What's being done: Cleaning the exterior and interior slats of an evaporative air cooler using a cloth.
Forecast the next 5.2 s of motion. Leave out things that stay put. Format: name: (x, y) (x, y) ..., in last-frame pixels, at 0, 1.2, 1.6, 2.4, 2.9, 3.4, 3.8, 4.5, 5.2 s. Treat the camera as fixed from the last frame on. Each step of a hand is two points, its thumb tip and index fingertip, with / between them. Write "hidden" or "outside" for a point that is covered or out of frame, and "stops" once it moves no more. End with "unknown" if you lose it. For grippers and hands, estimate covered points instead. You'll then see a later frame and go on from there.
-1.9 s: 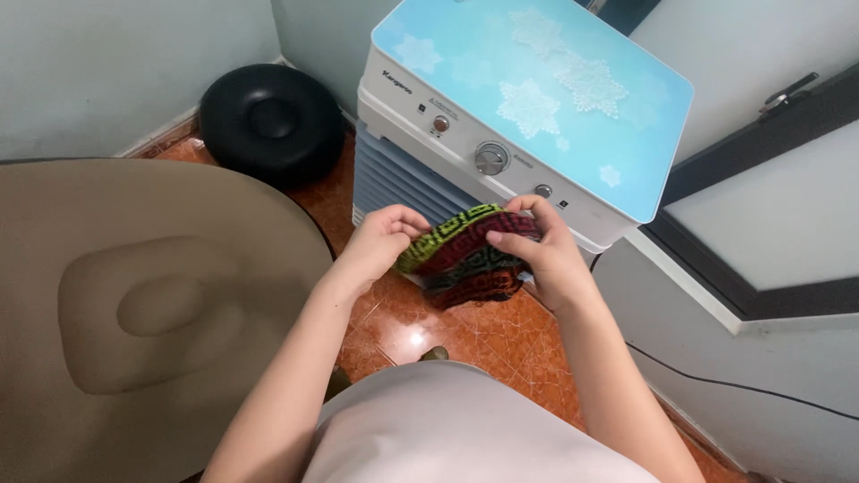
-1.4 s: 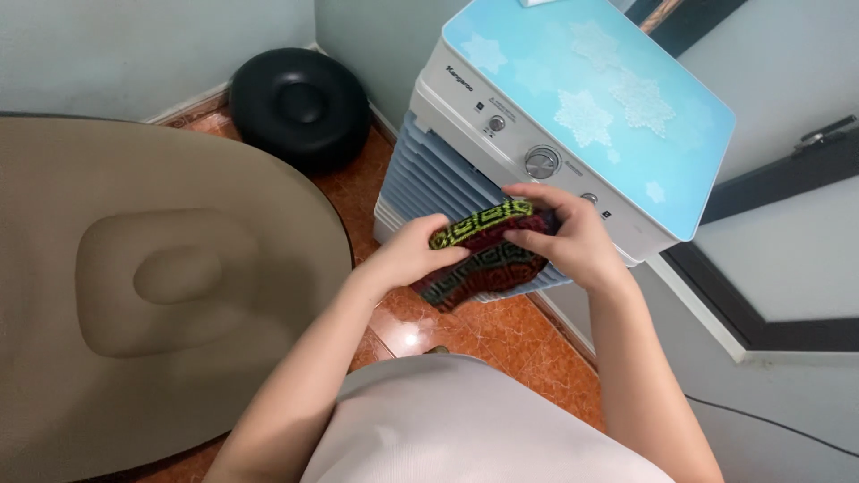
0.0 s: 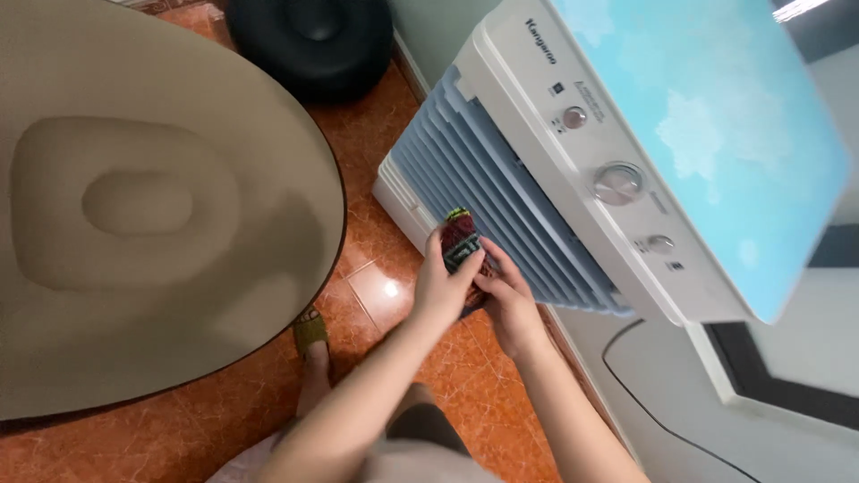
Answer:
multicolored patterned cloth: (462, 250) (499, 158) (505, 176) (454, 95) (451, 86) (459, 116) (490, 153) (492, 163) (519, 208)
left hand: (488, 251)/(453, 219) (496, 168)/(494, 146) (497, 198)/(499, 172) (449, 106)/(445, 67) (448, 98)/(445, 61) (464, 144)/(463, 114) (486, 169)/(487, 143) (494, 183)/(494, 156) (518, 226)/(521, 201)
right hand: (481, 276)/(480, 241) (496, 245)/(519, 193) (499, 236)/(513, 197) (498, 234)/(521, 192) (497, 238)/(522, 193) (495, 238)/(520, 192) (495, 239)/(523, 192) (496, 241)/(526, 192) (562, 248)/(537, 253)

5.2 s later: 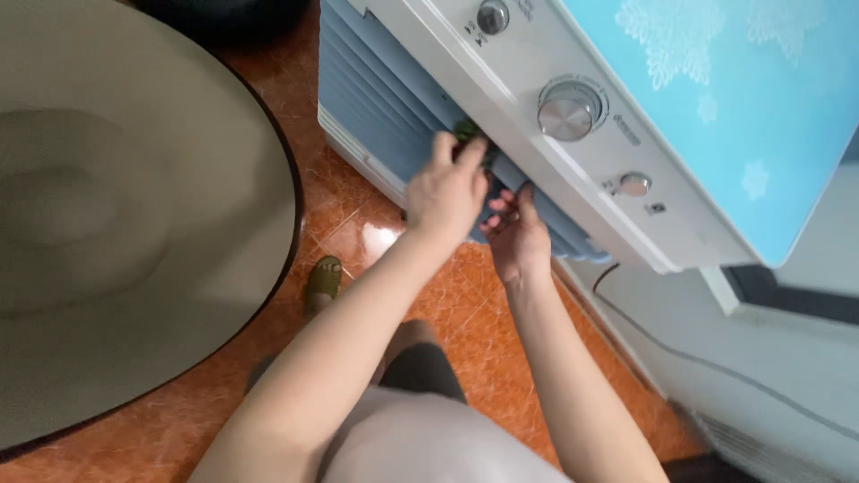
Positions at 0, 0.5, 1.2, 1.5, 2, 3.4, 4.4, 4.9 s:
multicolored patterned cloth: (472, 145) (431, 124) (410, 124) (473, 178) (455, 154) (519, 216) (512, 237) (537, 259)
left hand: (474, 167)/(474, 136) (436, 149)/(437, 118) (414, 133)/(412, 108) (469, 177)/(471, 153) (458, 151)/(454, 127) (513, 237)/(523, 214) (481, 166)/(474, 165) (478, 165)/(469, 163)
right hand: (531, 187)/(504, 196) (550, 213)/(538, 210) (539, 205)/(526, 210) (539, 204)/(521, 212) (537, 206)/(520, 214) (532, 219)/(525, 222) (510, 236)/(542, 218) (530, 265)/(548, 242)

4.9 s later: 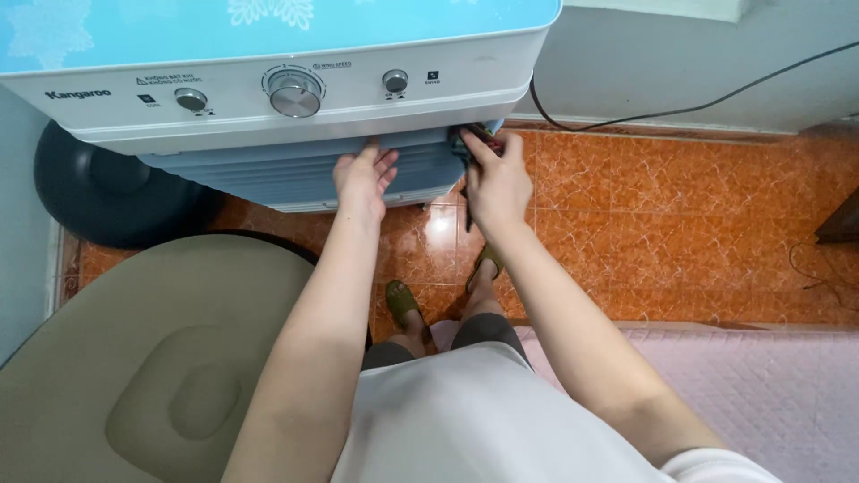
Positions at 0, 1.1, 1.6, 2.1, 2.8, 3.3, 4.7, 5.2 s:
multicolored patterned cloth: (472, 154) (468, 172) (456, 172) (406, 181) (381, 190) (430, 172) (389, 181) (382, 188)
left hand: (375, 138)/(371, 143) (372, 132)/(367, 143) (342, 136)/(351, 150) (341, 138)/(353, 152) (334, 135)/(345, 146) (336, 130)/(356, 148) (333, 132)/(350, 156) (336, 147)/(352, 163)
right hand: (474, 163)/(464, 134) (483, 178)/(479, 140) (467, 162)/(480, 129) (417, 174)/(419, 138) (394, 163)/(390, 159) (451, 155)/(430, 153) (403, 153)/(397, 150) (397, 163)/(399, 155)

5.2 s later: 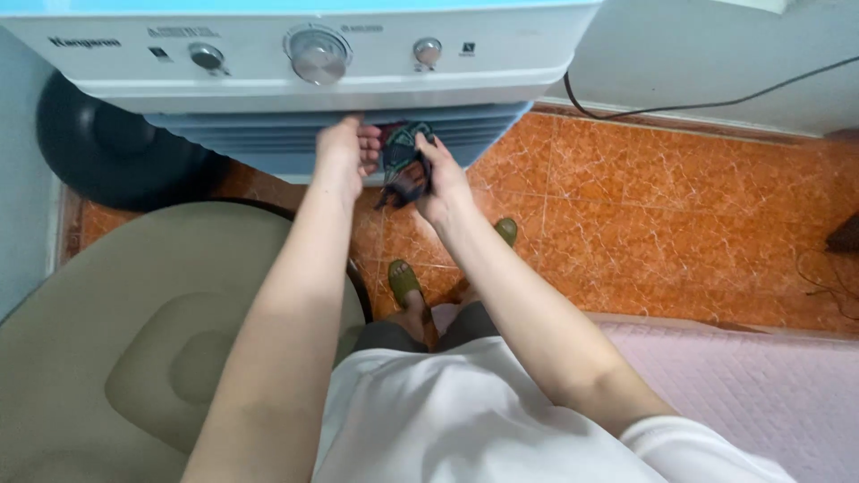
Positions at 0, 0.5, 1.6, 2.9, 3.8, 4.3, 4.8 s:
multicolored patterned cloth: (405, 161) (534, 138) (464, 152) (475, 155) (394, 173) (360, 153) (382, 157)
left hand: (358, 115)/(373, 133) (357, 109)/(373, 132) (356, 108)/(367, 135) (459, 127)/(456, 138) (378, 159)/(364, 153) (332, 135)/(318, 134) (347, 136)/(335, 136)
right hand: (423, 136)/(424, 128) (550, 126)/(540, 121) (479, 125)/(480, 116) (494, 121)/(479, 128) (424, 115)/(411, 131) (421, 114)/(415, 131) (419, 117)/(419, 135)

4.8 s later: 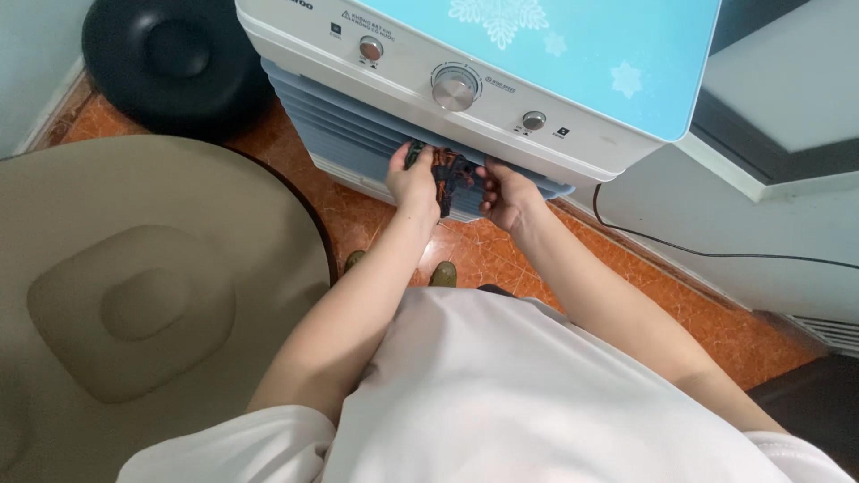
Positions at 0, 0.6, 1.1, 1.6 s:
multicolored patterned cloth: (447, 174) (385, 157) (400, 161) (449, 189)
left hand: (429, 144)/(415, 139) (365, 129)/(357, 122) (389, 131)/(383, 123) (441, 158)/(435, 149)
right hand: (491, 158)/(484, 172) (487, 155)/(490, 174) (491, 156)/(503, 181) (543, 176)/(526, 196)

